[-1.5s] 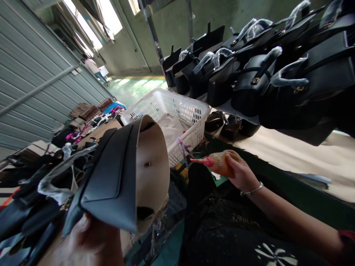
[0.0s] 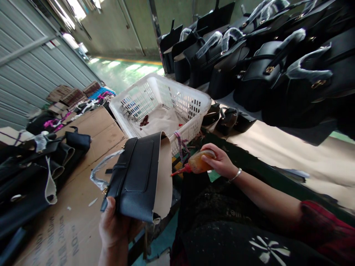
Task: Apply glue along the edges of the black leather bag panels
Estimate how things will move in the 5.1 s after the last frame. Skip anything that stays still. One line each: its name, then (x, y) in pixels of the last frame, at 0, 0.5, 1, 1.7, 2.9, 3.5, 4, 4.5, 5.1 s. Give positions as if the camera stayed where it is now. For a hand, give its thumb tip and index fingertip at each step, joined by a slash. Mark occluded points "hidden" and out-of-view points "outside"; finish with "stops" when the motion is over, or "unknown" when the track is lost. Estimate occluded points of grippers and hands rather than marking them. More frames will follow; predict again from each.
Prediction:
black leather handbag: (139, 176) (140, 176) (140, 175) (140, 175) (141, 172) (141, 173) (141, 173) (148, 184) (150, 197)
glue bottle with red nozzle: (199, 162) (198, 152) (203, 147) (198, 168) (202, 188) (203, 192) (203, 195) (195, 217) (198, 210)
left hand: (110, 192)/(120, 184) (110, 194)/(122, 185) (110, 193)/(120, 184) (110, 192)/(122, 184) (113, 193)/(123, 182) (113, 193)/(123, 182) (115, 194)/(123, 182) (138, 221)/(130, 210) (94, 204)/(107, 191)
right hand: (201, 156)/(202, 153) (200, 146)/(202, 144) (206, 141)/(208, 138) (201, 162)/(201, 159) (204, 179)/(203, 176) (206, 182)/(205, 178) (206, 183)/(203, 180) (198, 201)/(189, 204) (199, 192)/(190, 194)

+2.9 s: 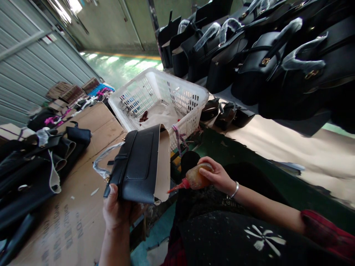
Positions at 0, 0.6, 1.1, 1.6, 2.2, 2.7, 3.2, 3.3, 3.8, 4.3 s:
black leather handbag: (140, 163) (140, 164) (140, 164) (145, 173) (147, 184) (123, 146) (116, 180) (119, 168) (122, 165) (126, 163)
glue bottle with red nozzle: (197, 177) (198, 180) (198, 184) (188, 200) (191, 194) (213, 173) (216, 159) (216, 160) (201, 147) (196, 148)
left hand: (112, 182)/(122, 173) (113, 182)/(122, 172) (114, 182)/(123, 173) (136, 206)/(129, 197) (95, 189)/(107, 180) (82, 185)/(84, 174) (107, 202)/(107, 198) (109, 199)/(109, 194) unknown
right hand: (199, 169)/(199, 166) (200, 171)/(200, 168) (200, 172)/(199, 170) (191, 186)/(183, 189) (192, 178)/(184, 181) (219, 158)/(208, 159) (226, 150)/(222, 149) (223, 151)/(221, 149) (204, 143)/(205, 139) (197, 143)/(198, 140)

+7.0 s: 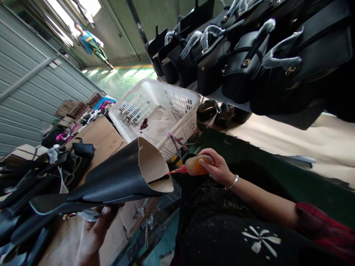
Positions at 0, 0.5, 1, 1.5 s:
black leather handbag: (119, 176) (120, 177) (116, 175) (116, 183)
left hand: (110, 206)/(113, 201) (111, 205)/(114, 201) (110, 206)/(113, 201) (109, 206)/(104, 198)

